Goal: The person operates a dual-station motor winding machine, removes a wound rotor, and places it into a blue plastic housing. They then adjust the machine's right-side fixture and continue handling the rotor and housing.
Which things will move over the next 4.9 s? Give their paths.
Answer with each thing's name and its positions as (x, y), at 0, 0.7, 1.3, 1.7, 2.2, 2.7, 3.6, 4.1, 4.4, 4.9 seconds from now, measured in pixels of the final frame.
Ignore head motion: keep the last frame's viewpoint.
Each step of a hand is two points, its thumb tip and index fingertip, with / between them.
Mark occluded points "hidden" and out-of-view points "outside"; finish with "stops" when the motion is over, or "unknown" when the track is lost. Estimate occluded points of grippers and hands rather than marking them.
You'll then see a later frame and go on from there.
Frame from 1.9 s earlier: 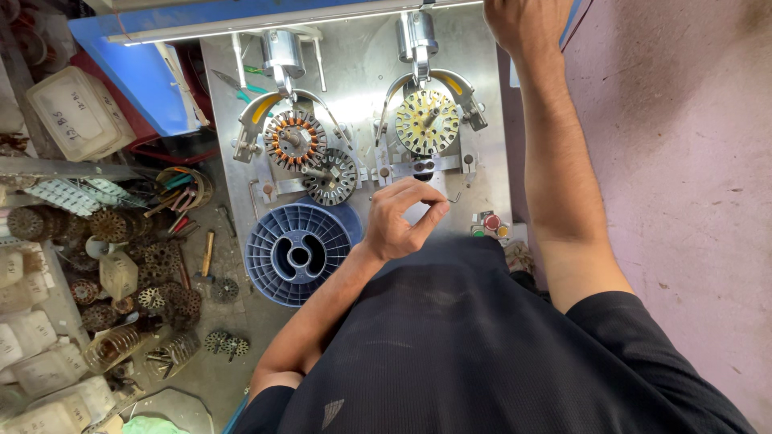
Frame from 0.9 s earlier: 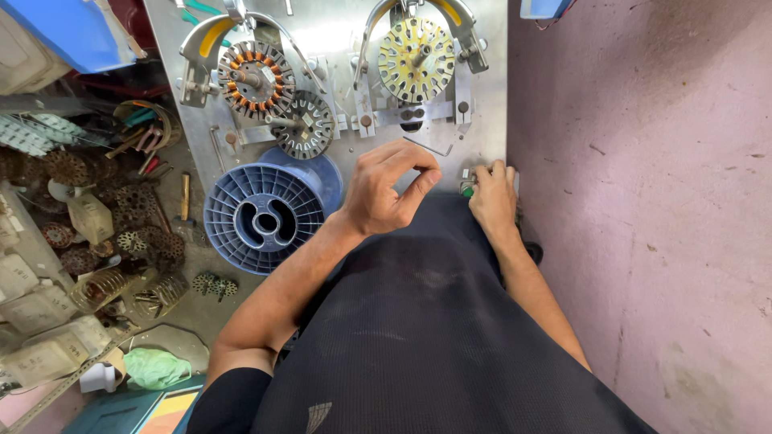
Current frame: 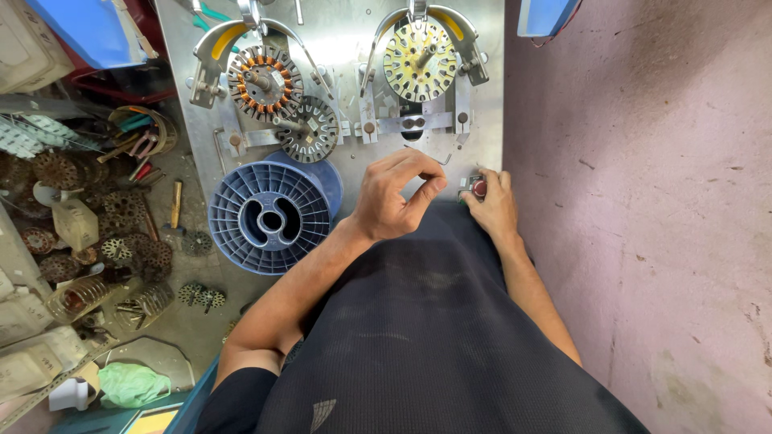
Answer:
left hand: (442, 180)/(438, 180) (446, 183)/(441, 183) (466, 213)/(461, 209) (456, 214)/(455, 209) (445, 208)/(443, 201) (422, 183)/(418, 176) (423, 170)/(420, 165) stops
right hand: (463, 194)/(481, 171) (469, 191)/(484, 174) (469, 191)/(481, 178) (468, 163)/(468, 157) (472, 22)/(467, 20) (458, 11)/(458, 13) (437, 15)/(438, 20) (454, 11)/(451, 17) (430, 40)/(434, 44) (430, 36)/(434, 42)

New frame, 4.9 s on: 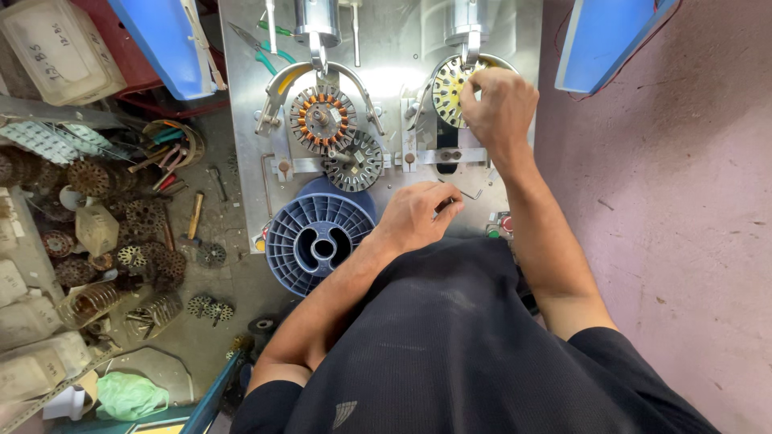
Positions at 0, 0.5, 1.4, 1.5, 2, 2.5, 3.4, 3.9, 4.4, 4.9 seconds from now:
bare grey slotted rotor with shaft: (353, 160) (353, 160) (353, 160) (353, 160) (353, 160) (353, 160) (342, 160) (355, 170) (415, 199) (437, 203)
small metal hex key: (470, 195) (470, 195) (446, 191) (443, 193) (433, 192) (240, 230) (198, 170) hidden hidden hidden
left hand: (459, 206)/(456, 202) (466, 211)/(464, 199) (281, 222)/(241, 210) (287, 228)/(246, 217) (309, 235)/(285, 213) (236, 225)/(243, 221) (246, 174)/(235, 164) (259, 207)/(257, 203) (321, 116)/(309, 114) (293, 159)/(282, 136)
right hand: (473, 83)/(475, 88) (508, 113)/(509, 113) (452, 204)/(457, 192) (451, 203)/(453, 190) (437, 199)/(432, 193) (312, 253)/(307, 236) (373, 164)/(381, 153) (378, 169)/(380, 152) (433, 203)/(435, 186) (459, 211)/(463, 197)

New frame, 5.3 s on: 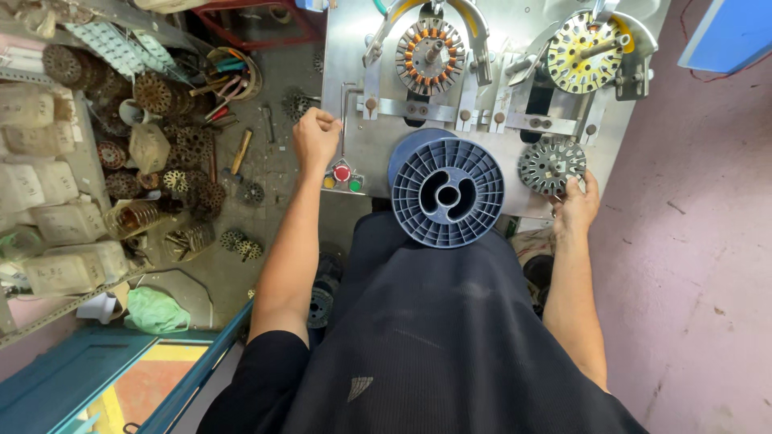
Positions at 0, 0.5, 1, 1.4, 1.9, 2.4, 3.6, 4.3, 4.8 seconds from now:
bare grey slotted rotor with shaft: (551, 165) (555, 163) (556, 168) (564, 167) (569, 168) (562, 165) stops
small metal hex key: hidden hidden hidden hidden (350, 101) (345, 106) (457, 104) (459, 101) (460, 92)
left hand: (339, 121)/(329, 120) (350, 105)/(343, 107) (345, 113)/(328, 113) (349, 116)/(336, 102) (351, 119)/(335, 113) (340, 121)/(329, 120) (440, 87)/(439, 83) (431, 87)/(426, 77) (437, 89)/(431, 77)
right hand: (572, 179)/(581, 168) (566, 185)/(586, 179) (575, 178)/(594, 169) (577, 174)/(596, 165) (583, 173)/(607, 163) (579, 147)/(596, 133) (452, 121)/(444, 126) (452, 117)/(449, 124) (458, 110)/(452, 122)

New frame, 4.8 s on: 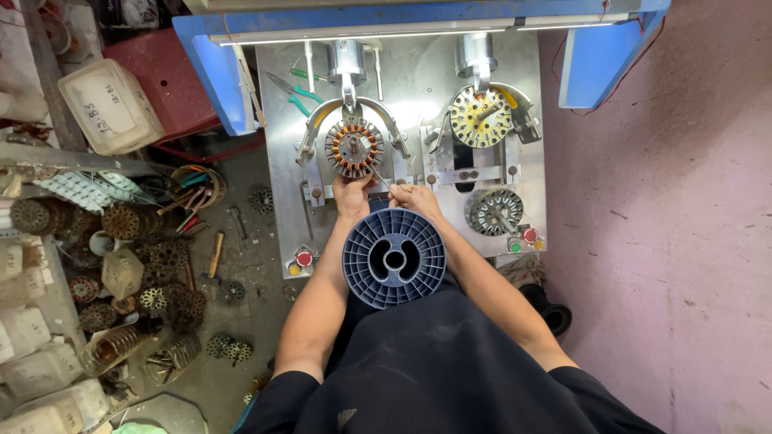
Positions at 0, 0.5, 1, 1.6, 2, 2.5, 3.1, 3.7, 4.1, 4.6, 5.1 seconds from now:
copper-wound rotor with shaft: (355, 147) (355, 147) (355, 147) (359, 145) (367, 166) (388, 281) (403, 257) (405, 254) stops
bare grey slotted rotor with shaft: (496, 211) (496, 211) (496, 211) (496, 211) (495, 208) (420, 159) (353, 141) stops
small metal hex key: (380, 178) (383, 181) (394, 182) (425, 210) stops
left hand: (370, 173)/(362, 164) (372, 171)/(367, 163) (359, 175)/(354, 171) (363, 136)/(354, 135) (353, 173)/(345, 162) (402, 292)/(391, 279) (397, 261)/(388, 254) (413, 284)/(386, 263) (416, 280)/(382, 254) stops
right hand: (393, 186)/(391, 197) (388, 186)/(395, 198) (403, 199)/(416, 202) (450, 223)/(461, 217) (493, 217)/(496, 213) (427, 172)/(435, 170) (350, 144)/(356, 145) (379, 162)/(377, 129) (449, 154)/(476, 105) (464, 155)/(484, 117) (461, 142)/(507, 111)

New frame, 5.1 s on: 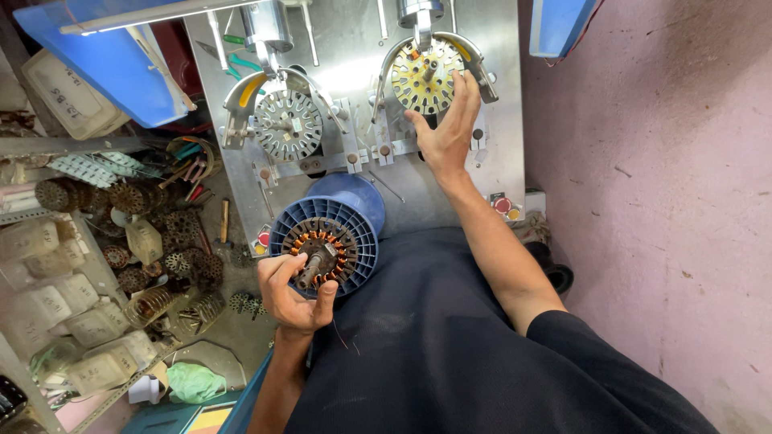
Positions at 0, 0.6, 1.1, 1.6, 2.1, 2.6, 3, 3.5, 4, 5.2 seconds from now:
copper-wound rotor with shaft: (320, 256) (305, 266) (272, 282) (279, 282) (286, 282) (286, 292) (290, 316) (310, 266) (303, 254) (303, 260)
left hand: (334, 282)/(300, 256) (325, 285)/(288, 271) (287, 308)/(272, 309) (195, 396)/(162, 381) (310, 308)/(282, 266) (287, 306)/(276, 301) (256, 331)/(243, 328) (168, 291)/(170, 287) (176, 268)/(140, 266) (276, 270)/(274, 268)
right hand: (408, 113)/(454, 75) (408, 127)/(443, 83) (326, 281)/(301, 260) (260, 316)/(268, 310) outside (316, 399)/(286, 294) (316, 367)/(270, 271) (321, 297)/(288, 254) (309, 291)/(276, 243) (377, 90)/(432, 76)

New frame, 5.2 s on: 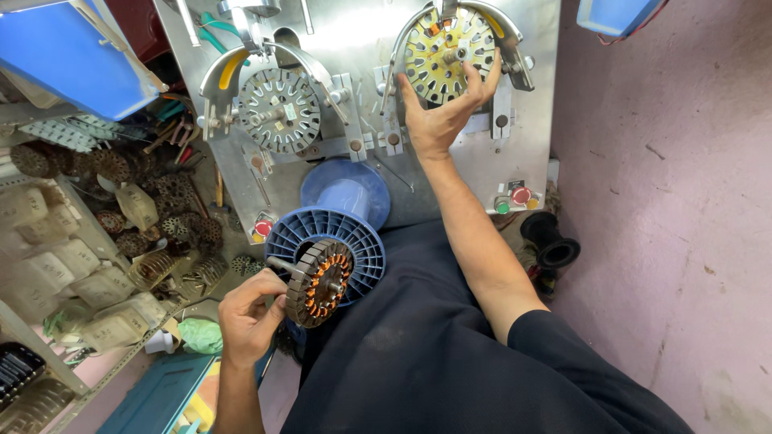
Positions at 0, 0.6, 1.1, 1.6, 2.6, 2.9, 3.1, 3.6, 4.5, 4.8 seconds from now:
copper-wound rotor with shaft: (318, 283) (324, 281) (324, 284) (317, 300) (335, 299) (343, 286) (358, 275) (334, 301) (317, 291) (317, 302)
left hand: (290, 296)/(288, 294) (290, 274)/(287, 274) (292, 281)/(288, 277) (274, 283)/(270, 281) (203, 272)/(191, 275) (223, 247)/(214, 256) (251, 249)/(244, 254) (245, 263)/(234, 270) (280, 297)/(286, 295) (293, 305)/(291, 297)
right hand: (398, 77)/(467, 65) (363, 260)/(389, 225) (311, 318)/(336, 282) (313, 327)/(339, 290) (352, 292)/(341, 297) (363, 289)/(352, 290) (369, 280)/(377, 270) (327, 309)/(319, 298) (300, 328)/(295, 327) (330, 318)/(329, 316)

